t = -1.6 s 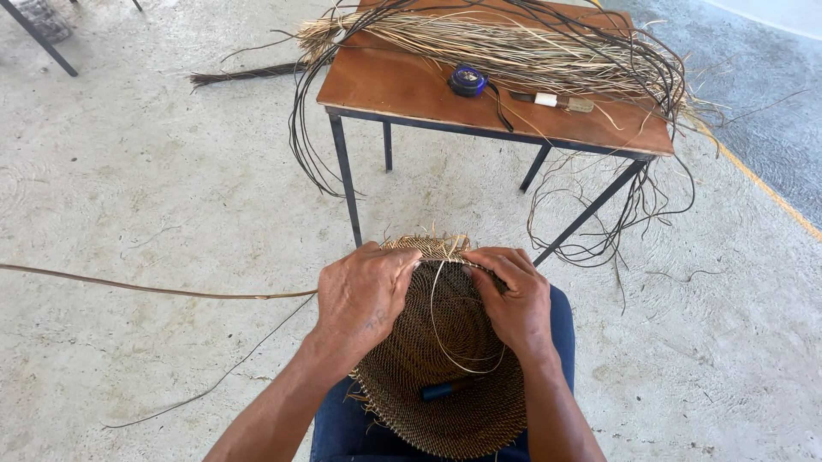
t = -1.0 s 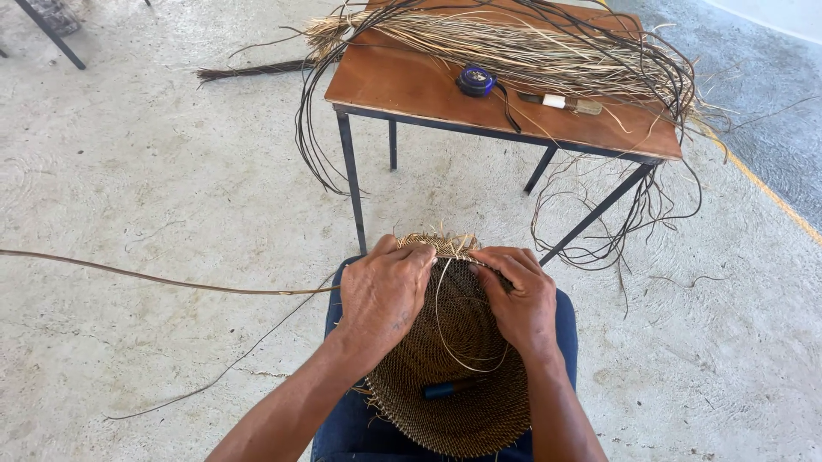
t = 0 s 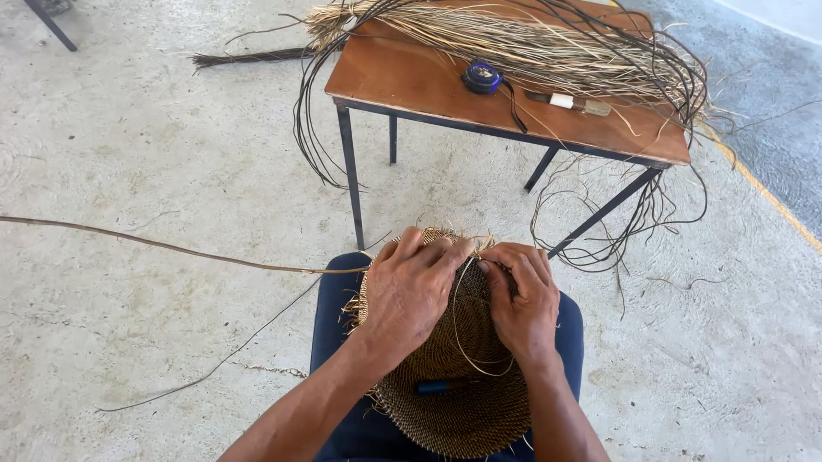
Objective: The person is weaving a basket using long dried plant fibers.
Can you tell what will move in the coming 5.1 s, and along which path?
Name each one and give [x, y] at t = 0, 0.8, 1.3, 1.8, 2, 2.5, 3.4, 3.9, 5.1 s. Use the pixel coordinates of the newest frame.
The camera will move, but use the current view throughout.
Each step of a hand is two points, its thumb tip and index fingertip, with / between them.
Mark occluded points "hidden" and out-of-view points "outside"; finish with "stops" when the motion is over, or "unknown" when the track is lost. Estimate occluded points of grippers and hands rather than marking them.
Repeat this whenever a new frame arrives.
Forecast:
woven basket: [450, 349] [455, 342] [450, 333] [450, 337] [454, 336] [449, 328] [451, 330] [451, 334] [456, 323]
thin pale weaving fiber: [462, 349] [446, 307] [613, 294] [535, 339] [510, 354] [507, 363] [512, 361] [470, 351] [466, 120]
long thick brown reed: [180, 249] [183, 285] [186, 258] [182, 261] [178, 264] [184, 319] [187, 323] [183, 335] [188, 323]
left hand: [458, 265]/[462, 240] [458, 253]/[449, 242] [443, 231]/[437, 227] [440, 238]/[438, 231] [443, 241]/[441, 232] [442, 242]/[443, 230] [450, 246]/[446, 231] [443, 249]/[449, 233] [441, 233]/[458, 217]
right hand: [482, 263]/[486, 252] [453, 360]/[452, 348] [722, 390]/[715, 375] unknown

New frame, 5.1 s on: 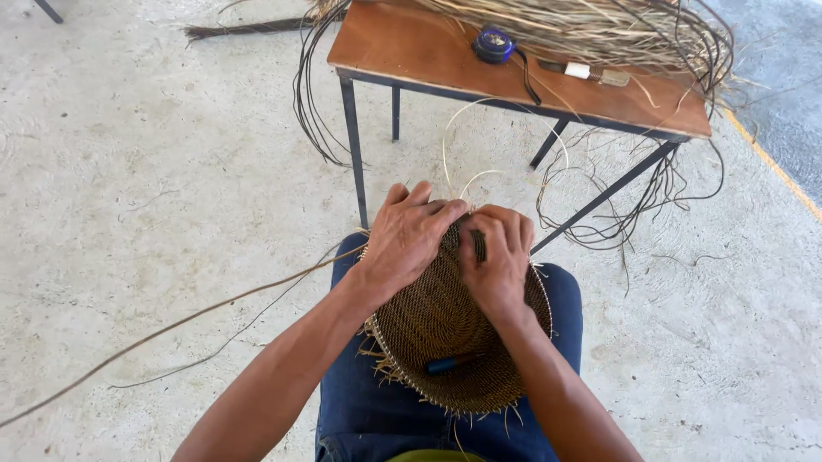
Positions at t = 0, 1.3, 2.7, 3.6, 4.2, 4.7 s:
thin pale weaving fiber: [469, 105] hidden [549, 349] [510, 322] [520, 330] [515, 329]
long thick brown reed: [186, 320] [189, 291] [207, 250] [205, 243] [212, 134] [215, 165]
left hand: [443, 223]/[460, 206] [451, 205]/[458, 204] [444, 237]/[462, 217] [446, 234]/[461, 214] [452, 215]/[459, 210] [469, 221]/[470, 210]

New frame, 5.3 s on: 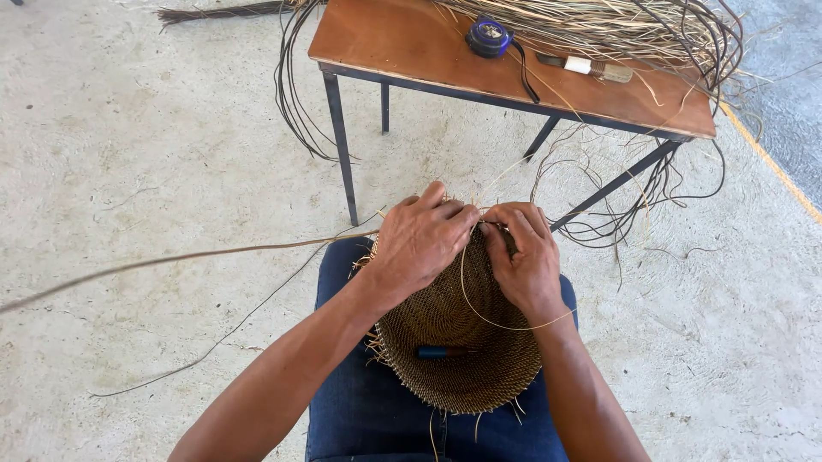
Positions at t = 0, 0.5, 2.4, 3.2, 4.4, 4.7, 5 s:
woven basket: [459, 313] [459, 314] [458, 296] [458, 309] stops
thin pale weaving fiber: [520, 329] [497, 158] [657, 333] [527, 345] [521, 329] [565, 297] [556, 290]
long thick brown reed: [190, 255] [193, 223] [189, 213] [186, 278] [183, 279] [181, 274] [177, 273]
left hand: [469, 231]/[474, 211] [471, 229]/[472, 215] [451, 203]/[470, 190] [448, 224]/[465, 190] [443, 225]/[454, 202] [445, 225]/[455, 201] [455, 219]/[458, 202]
right hand: [483, 228]/[488, 216] [495, 222]/[497, 218] outside [481, 197]/[483, 191] [475, 210]/[469, 206] [475, 227]/[472, 210] [476, 224]/[471, 209]

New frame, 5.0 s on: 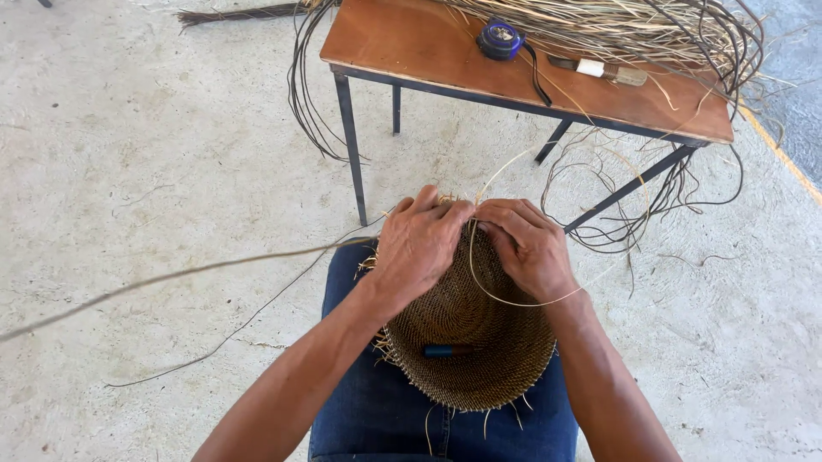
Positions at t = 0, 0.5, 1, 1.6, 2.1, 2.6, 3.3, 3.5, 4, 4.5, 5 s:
woven basket: [467, 311] [463, 309] [466, 303] [469, 297] [466, 298] [461, 290] [469, 297] [465, 299] [462, 300] [464, 300] [469, 298]
thin pale weaving fiber: [565, 296] [536, 238] [560, 107] [474, 137] [497, 63] [481, 104] [529, 326] [522, 294] [517, 285] [518, 272] [507, 265]
long thick brown reed: [190, 271] [194, 242] [189, 253] [192, 213] [188, 223] [186, 209] [195, 254] [196, 261] [197, 264] [196, 265] [204, 247]
left hand: [464, 223]/[468, 206] [462, 217]/[468, 203] [466, 213]/[467, 207] [462, 204]/[478, 190] [454, 199]/[474, 187] [457, 196]/[472, 182] [448, 204]/[452, 194] [447, 206]/[447, 197] [449, 209]/[449, 198] [452, 209]/[450, 195] [461, 205]/[466, 197]
right hand: [485, 228]/[480, 213] [477, 233]/[481, 225] [489, 197]/[491, 197] [481, 212]/[490, 205] [469, 251]/[491, 233] [527, 244]/[535, 226] [524, 180]/[519, 170] [491, 174]/[491, 168] [482, 170]/[485, 168] [470, 188]/[468, 192] [503, 220]/[502, 204]

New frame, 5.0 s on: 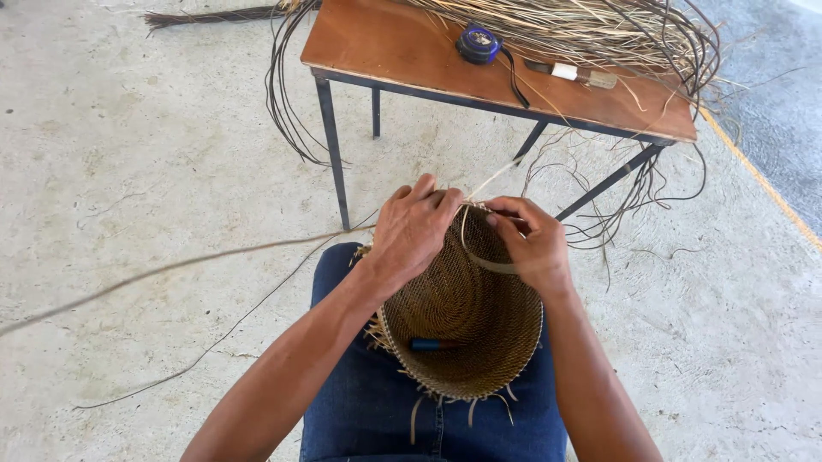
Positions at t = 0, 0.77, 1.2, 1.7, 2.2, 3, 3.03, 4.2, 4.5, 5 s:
thin pale weaving fiber: [495, 266] [567, 299] [528, 298] [525, 291] [551, 285] [522, 298] [521, 297] [548, 280] [517, 298] [550, 276]
long thick brown reed: [186, 262] [198, 246] [201, 196] [211, 160] [203, 181] [187, 122] [185, 125] [208, 36] [201, 17] [212, 50]
left hand: [447, 209]/[452, 200] [486, 232]/[481, 220] [473, 217]/[479, 204] [468, 218]/[482, 204] [458, 219]/[473, 203] [420, 217]/[428, 205] [417, 216]/[429, 205] [441, 191]/[437, 192] [446, 190]/[440, 190] [461, 210]/[456, 204]
right hand: [489, 222]/[487, 206] [499, 227]/[507, 221] [493, 228]/[505, 214] [506, 219]/[515, 210] [498, 219]/[496, 209] [483, 220]/[481, 207] [482, 221]/[479, 208] [470, 225]/[462, 208] [466, 219]/[458, 206] [514, 227]/[517, 213]

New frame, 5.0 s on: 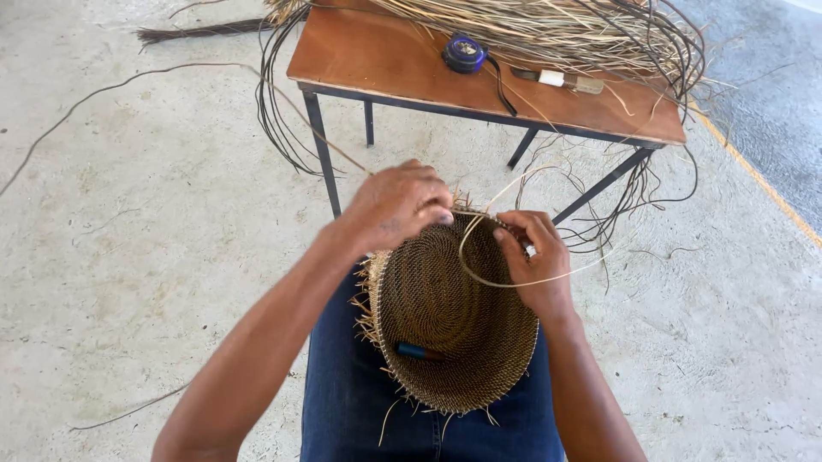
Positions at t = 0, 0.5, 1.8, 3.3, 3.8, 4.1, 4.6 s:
thin pale weaving fiber: [539, 281] [556, 293] [534, 181] [506, 134] [505, 229] [505, 278] [512, 281]
long thick brown reed: [199, 64] [212, 45] [208, 133] [203, 134] [202, 129] [196, 132] [203, 138]
left hand: [450, 217]/[445, 211] [465, 221]/[465, 215] [475, 216]/[474, 206] [463, 209]/[486, 200] [460, 195]/[477, 192] [454, 204]/[458, 199] [458, 205]/[458, 196]
right hand: [503, 233]/[506, 219] [498, 232]/[497, 223] [486, 224]/[492, 212] [517, 251]/[506, 253] unknown

